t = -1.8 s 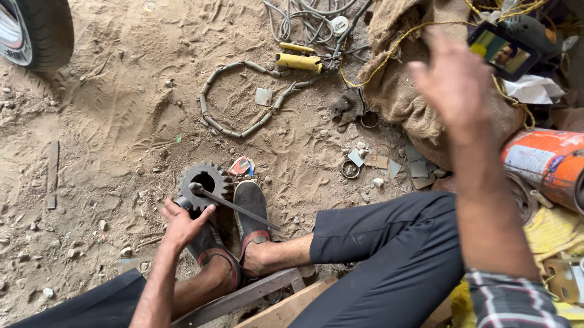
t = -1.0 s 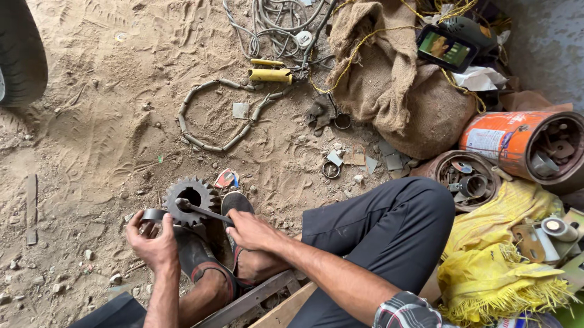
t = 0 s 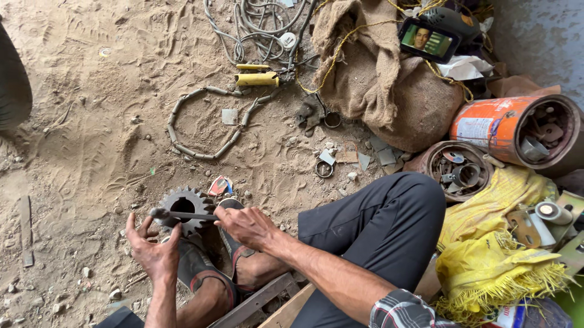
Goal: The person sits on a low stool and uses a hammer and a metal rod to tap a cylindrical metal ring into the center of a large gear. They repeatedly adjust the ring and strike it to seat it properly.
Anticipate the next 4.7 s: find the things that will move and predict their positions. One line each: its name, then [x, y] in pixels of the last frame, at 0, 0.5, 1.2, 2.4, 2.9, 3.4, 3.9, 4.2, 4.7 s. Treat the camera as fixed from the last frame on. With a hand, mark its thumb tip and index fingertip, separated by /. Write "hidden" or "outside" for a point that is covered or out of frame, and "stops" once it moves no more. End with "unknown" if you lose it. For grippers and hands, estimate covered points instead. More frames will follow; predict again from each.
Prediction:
small metal hammer: [190, 216] [186, 215] [179, 219] [206, 205] [208, 216] stops
left hand: [179, 227]/[129, 216] [175, 225]/[132, 214] [178, 224]/[125, 215] [178, 227]/[152, 213] stops
right hand: [215, 224]/[225, 218] [214, 223]/[222, 218] [209, 228]/[220, 220] [226, 216]/[235, 210] [227, 227]/[236, 223] stops

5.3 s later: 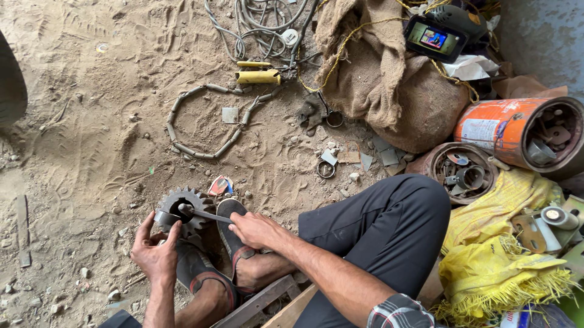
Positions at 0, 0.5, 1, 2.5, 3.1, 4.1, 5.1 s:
small metal hammer: [210, 216] [208, 217] [211, 216] [199, 225] [188, 230] [183, 229] [189, 219]
cylindrical metal ring: [167, 220] [164, 221] [166, 219] [162, 234] stops
left hand: [179, 226]/[151, 214] [177, 226]/[150, 215] [179, 225]/[152, 213] [181, 238]/[130, 225] [178, 235]/[121, 224] [176, 235]/[114, 227] [177, 234]/[110, 232]
right hand: [230, 227]/[239, 224] [229, 228]/[237, 225] [229, 227]/[238, 224] [222, 232]/[235, 233] [211, 237]/[222, 234] [208, 235]/[218, 234] [210, 229]/[220, 226]

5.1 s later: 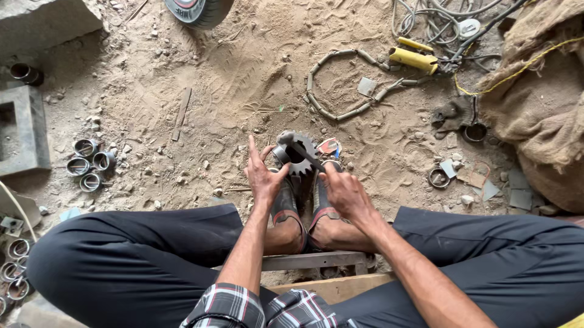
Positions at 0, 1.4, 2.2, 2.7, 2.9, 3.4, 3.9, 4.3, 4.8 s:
left hand: [288, 165]/[247, 136] [290, 165]/[249, 134] [289, 157]/[242, 131] [290, 156]/[245, 132] [290, 157]/[246, 132] [291, 162]/[248, 130] [289, 162]/[249, 131] [289, 163]/[252, 131] [291, 163]/[273, 147]

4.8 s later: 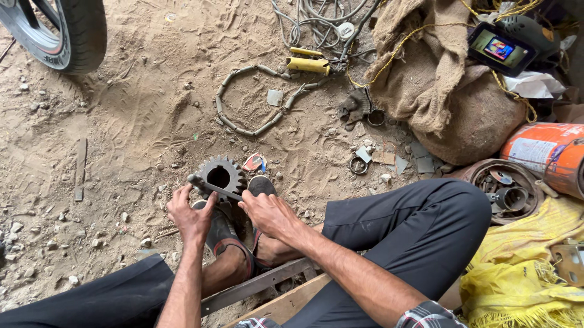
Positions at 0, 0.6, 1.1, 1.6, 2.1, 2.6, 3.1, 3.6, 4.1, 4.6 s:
small metal hammer: [224, 192] [216, 193] [220, 183] [246, 186] [244, 191] stops
cylindrical metal ring: [202, 190] [202, 191] [206, 189] [199, 191] [181, 184] [184, 179] [187, 183] [193, 190] [197, 185] [195, 186]
left hand: [217, 196]/[193, 186] [217, 199]/[198, 187] [218, 201]/[198, 186] [212, 199]/[189, 186] [182, 182]/[177, 180] [193, 182]/[182, 175] [195, 183]/[177, 178] [206, 194]/[182, 182] [210, 191]/[186, 178] [208, 189]/[183, 177]
right hand: [241, 204]/[251, 201] [237, 203]/[247, 200] [241, 198]/[250, 199] [255, 195]/[265, 200] [257, 202]/[266, 205] stops

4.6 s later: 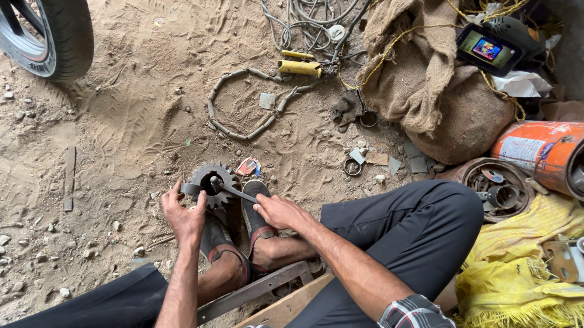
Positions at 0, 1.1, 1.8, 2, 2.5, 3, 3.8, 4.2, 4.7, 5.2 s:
small metal hammer: [240, 193] [239, 194] [238, 193] [241, 191] [236, 189] [235, 188] [219, 195] [215, 188] [228, 181] [238, 195]
cylindrical metal ring: [191, 190] [191, 180] [200, 179] [190, 184] [195, 190] [197, 193] [194, 194] [195, 193] [190, 195] [195, 190]
left hand: [204, 193]/[178, 181] [172, 190]/[186, 175] [203, 182]/[193, 161] [202, 189]/[180, 171] [209, 196]/[190, 178] [209, 199]/[186, 181] [210, 198]/[162, 183] [211, 197]/[161, 182] [205, 196]/[181, 183] [209, 190]/[178, 175]
right hand: [255, 206]/[263, 206] [254, 207]/[258, 204] [255, 206]/[260, 204] [254, 203]/[262, 203] [251, 202]/[259, 201] [248, 202]/[256, 202] [239, 204]/[249, 202] [237, 201]/[241, 195] [248, 198]/[254, 194] [251, 204]/[259, 204]

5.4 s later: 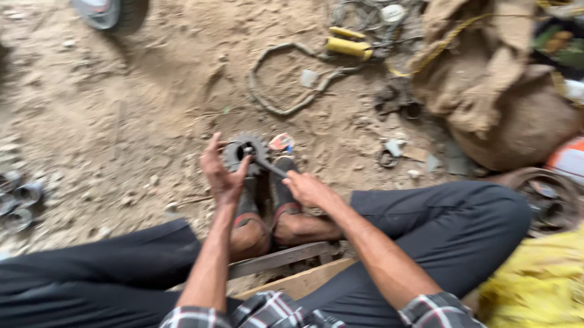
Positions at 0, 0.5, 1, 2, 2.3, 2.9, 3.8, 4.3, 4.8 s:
left hand: [249, 158]/[218, 135] [257, 158]/[225, 137] [248, 160]/[229, 141] [239, 162]/[223, 149] [238, 162]/[225, 151] [237, 160]/[223, 150] [239, 162]/[221, 147] stops

